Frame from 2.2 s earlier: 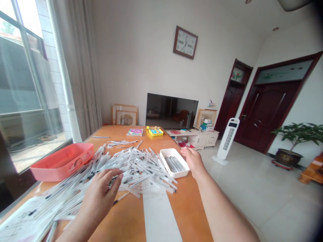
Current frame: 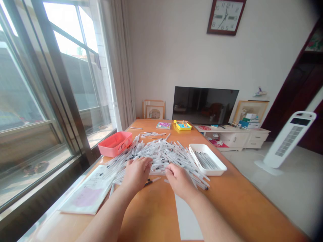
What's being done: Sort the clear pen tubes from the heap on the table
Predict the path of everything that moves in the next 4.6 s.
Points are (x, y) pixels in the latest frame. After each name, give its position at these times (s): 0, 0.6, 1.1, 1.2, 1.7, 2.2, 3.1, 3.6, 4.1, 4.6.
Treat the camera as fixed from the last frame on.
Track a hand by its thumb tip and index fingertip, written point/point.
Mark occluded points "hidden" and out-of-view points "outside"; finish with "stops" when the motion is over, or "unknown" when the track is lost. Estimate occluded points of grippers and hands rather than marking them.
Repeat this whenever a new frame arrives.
black pen refill with clear end: (153, 181) (147, 192) (148, 190) (149, 189) (152, 186) (155, 188) stops
left hand: (150, 165)/(154, 164) (147, 162)/(150, 161) (148, 162)/(150, 161) (148, 162)/(150, 161) (148, 161)/(149, 159) (148, 162)/(150, 161) (152, 166)/(156, 164) (159, 169)/(163, 168) (157, 169)/(159, 171) (153, 163)/(153, 167)
right hand: (167, 170)/(165, 175) (161, 186)/(159, 185) (162, 188)/(161, 188) (163, 188)/(161, 188) (167, 186)/(165, 186) (168, 172)/(170, 173) (185, 155)/(187, 159) (182, 155)/(181, 158) (170, 170)/(165, 158) (154, 183)/(149, 183)

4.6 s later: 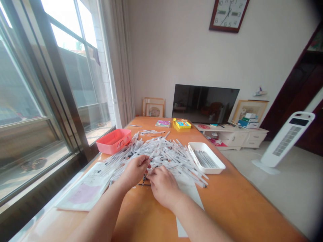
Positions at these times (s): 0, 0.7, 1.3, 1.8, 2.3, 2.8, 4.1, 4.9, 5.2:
clear pen tube: (146, 173) (144, 180) (144, 177) (144, 176) (161, 163) (162, 162) stops
left hand: (152, 161)/(152, 164) (152, 161)/(152, 164) (150, 160)/(151, 163) (152, 160)/(152, 163) (158, 166)/(160, 169) (159, 168)/(161, 170) (159, 168)/(162, 171) (158, 167)/(163, 167) (159, 167)/(162, 167)
right hand: (153, 181)/(148, 180) (149, 180)/(149, 180) (152, 179)/(151, 181) (156, 173)/(155, 175) (172, 155)/(171, 156) (170, 157)/(169, 158) (169, 157)/(169, 162) stops

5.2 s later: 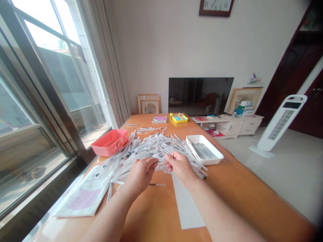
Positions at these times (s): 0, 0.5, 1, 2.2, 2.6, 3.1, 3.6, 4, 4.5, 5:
clear pen tube: (161, 159) (162, 159) (162, 158) (159, 154) (161, 152) (176, 150) (175, 151) hidden hidden hidden
left hand: (156, 164)/(160, 164) (156, 165)/(160, 164) (156, 164)/(160, 163) (148, 152)/(151, 151) (153, 154)/(156, 152) (156, 168)/(160, 166) (155, 161)/(156, 159) (140, 151)/(139, 152) (143, 153)/(142, 154) (146, 153)/(147, 151)
right hand: (166, 154)/(166, 160) (166, 154)/(168, 161) (166, 154)/(167, 161) (168, 151)/(167, 155) (172, 150)/(173, 152) (180, 147)/(181, 151) (180, 147)/(181, 150) (172, 153)/(174, 155) (169, 155)/(171, 157) (159, 162)/(158, 164)

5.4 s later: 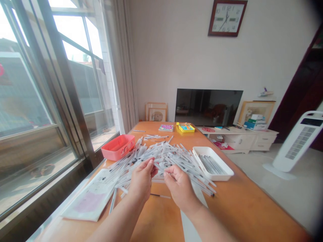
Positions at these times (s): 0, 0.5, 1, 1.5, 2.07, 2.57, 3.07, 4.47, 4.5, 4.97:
clear pen tube: hidden hidden hidden (173, 169) (204, 146) (208, 153) hidden hidden hidden hidden
left hand: (156, 160)/(155, 158) (154, 160)/(153, 157) (155, 160)/(152, 156) (169, 173)/(169, 169) (166, 169)/(166, 170) (160, 165)/(159, 169) (157, 163)/(157, 167) (149, 159)/(148, 163) stops
right hand: (166, 174)/(165, 175) (168, 171)/(166, 174) (186, 161)/(186, 165) (181, 166)/(181, 166) (202, 154)/(202, 148) (210, 160)/(210, 158) (214, 164)/(210, 163) unknown

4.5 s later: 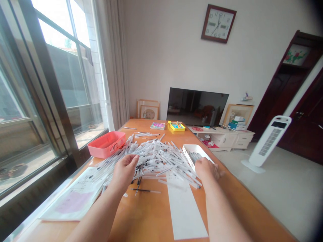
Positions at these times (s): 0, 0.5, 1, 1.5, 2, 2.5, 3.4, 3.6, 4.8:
black pen refill with clear end: (147, 191) (147, 191) (147, 191) (147, 191) (147, 191) (146, 190) (151, 178) (149, 181) hidden
clear pen tube: hidden hidden hidden hidden hidden (141, 174) (130, 152) (128, 154) (156, 162)
left hand: (141, 156)/(140, 159) (141, 156)/(140, 160) (139, 155)/(138, 158) (136, 159)/(136, 158) (137, 177)/(141, 177) (143, 175)/(144, 175) (135, 158)/(134, 157) (134, 158)/(132, 157) (141, 161)/(139, 160)

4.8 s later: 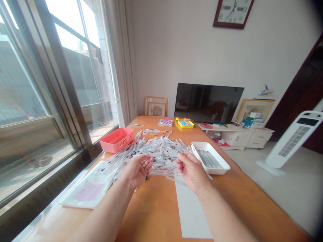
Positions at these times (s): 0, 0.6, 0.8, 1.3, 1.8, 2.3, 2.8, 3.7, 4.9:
clear pen tube: (164, 158) (164, 158) (165, 157) (180, 156) (168, 163) (142, 153) (139, 149) (136, 148) (164, 162)
left hand: (149, 157)/(147, 155) (158, 159)/(155, 156) (159, 159)/(156, 157) (156, 154)/(154, 152) (165, 167)/(167, 171) (148, 152)/(148, 155) (143, 151)/(143, 154) (141, 150)/(141, 154) (161, 167)/(161, 172)
right hand: (180, 155)/(181, 158) (176, 156)/(173, 154) (174, 156)/(171, 154) (182, 153)/(179, 155) (174, 160)/(173, 154) (166, 171)/(161, 167) (154, 177)/(151, 178) (140, 174)/(142, 176) (174, 156)/(174, 156)

